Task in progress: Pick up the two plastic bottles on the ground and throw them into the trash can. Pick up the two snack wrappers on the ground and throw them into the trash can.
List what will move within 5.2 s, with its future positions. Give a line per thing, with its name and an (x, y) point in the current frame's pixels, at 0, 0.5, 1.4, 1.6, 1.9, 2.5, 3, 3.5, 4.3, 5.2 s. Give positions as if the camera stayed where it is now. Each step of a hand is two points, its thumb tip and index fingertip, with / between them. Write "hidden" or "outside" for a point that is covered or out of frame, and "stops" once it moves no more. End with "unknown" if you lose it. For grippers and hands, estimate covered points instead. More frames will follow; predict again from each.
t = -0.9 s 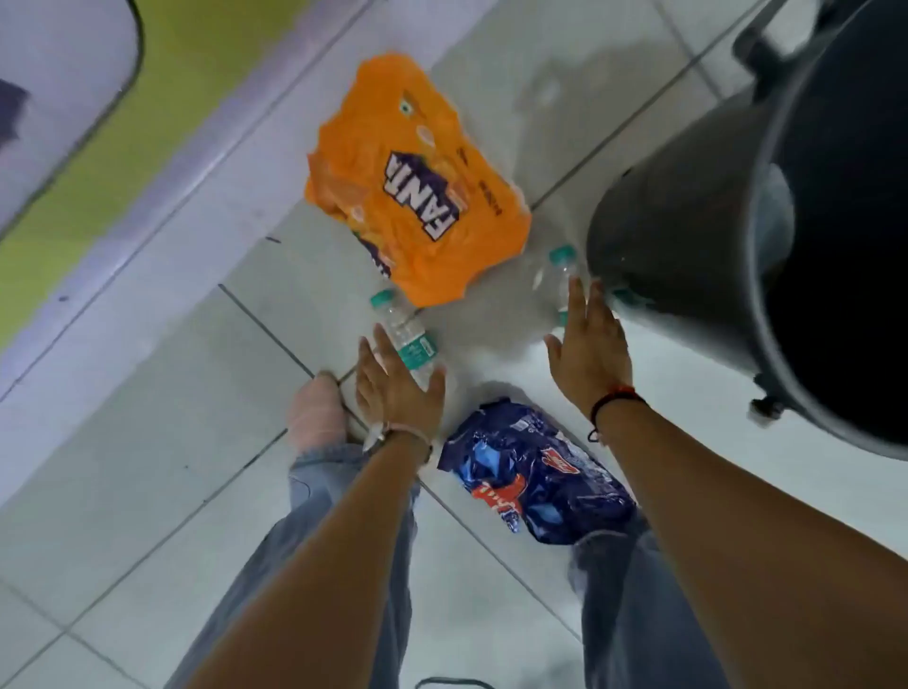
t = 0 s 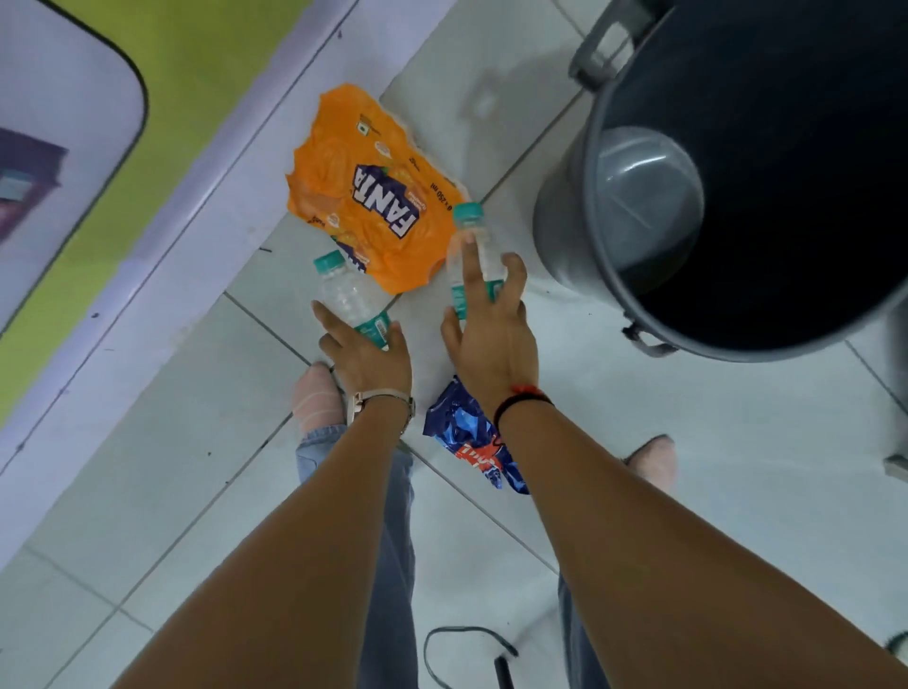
clear plastic bottle with teal cap: (359, 307) (556, 49) (607, 215) (607, 215) (607, 215) (607, 215) (607, 215) hidden hidden hidden
clear plastic bottle with teal cap: (475, 273) (756, 168) (647, 219) (647, 219) (647, 219) (647, 219) (647, 219) (647, 219) hidden hidden
dark blue Thums Up wrapper: (472, 438) (472, 438) (472, 438) (472, 438) (472, 438) (523, 402) (489, 345) (395, 179) (388, 206) (631, 42)
orange Fanta wrapper: (375, 192) (375, 192) (375, 192) (375, 192) (375, 192) (375, 192) (375, 192) (375, 192) (395, 159) outside
left hand: (391, 315)/(309, 296) (655, 51)/outside (522, 270)/(481, 221) (495, 371)/(485, 317) (478, 458)/(503, 405) (473, 416)/(509, 394) (398, 350)/(448, 335) (317, 193)/(373, 172) (330, 207)/(380, 193) (499, 99)/(600, 32)
right hand: (450, 303)/(467, 227) (771, 178)/(871, 100) (608, 367)/(640, 294) (537, 458)/(555, 393) (501, 495)/(533, 449) (530, 443)/(546, 400) (485, 427)/(498, 373) (389, 252)/(393, 200) (409, 250)/(405, 216) (681, 196)/(683, 128)

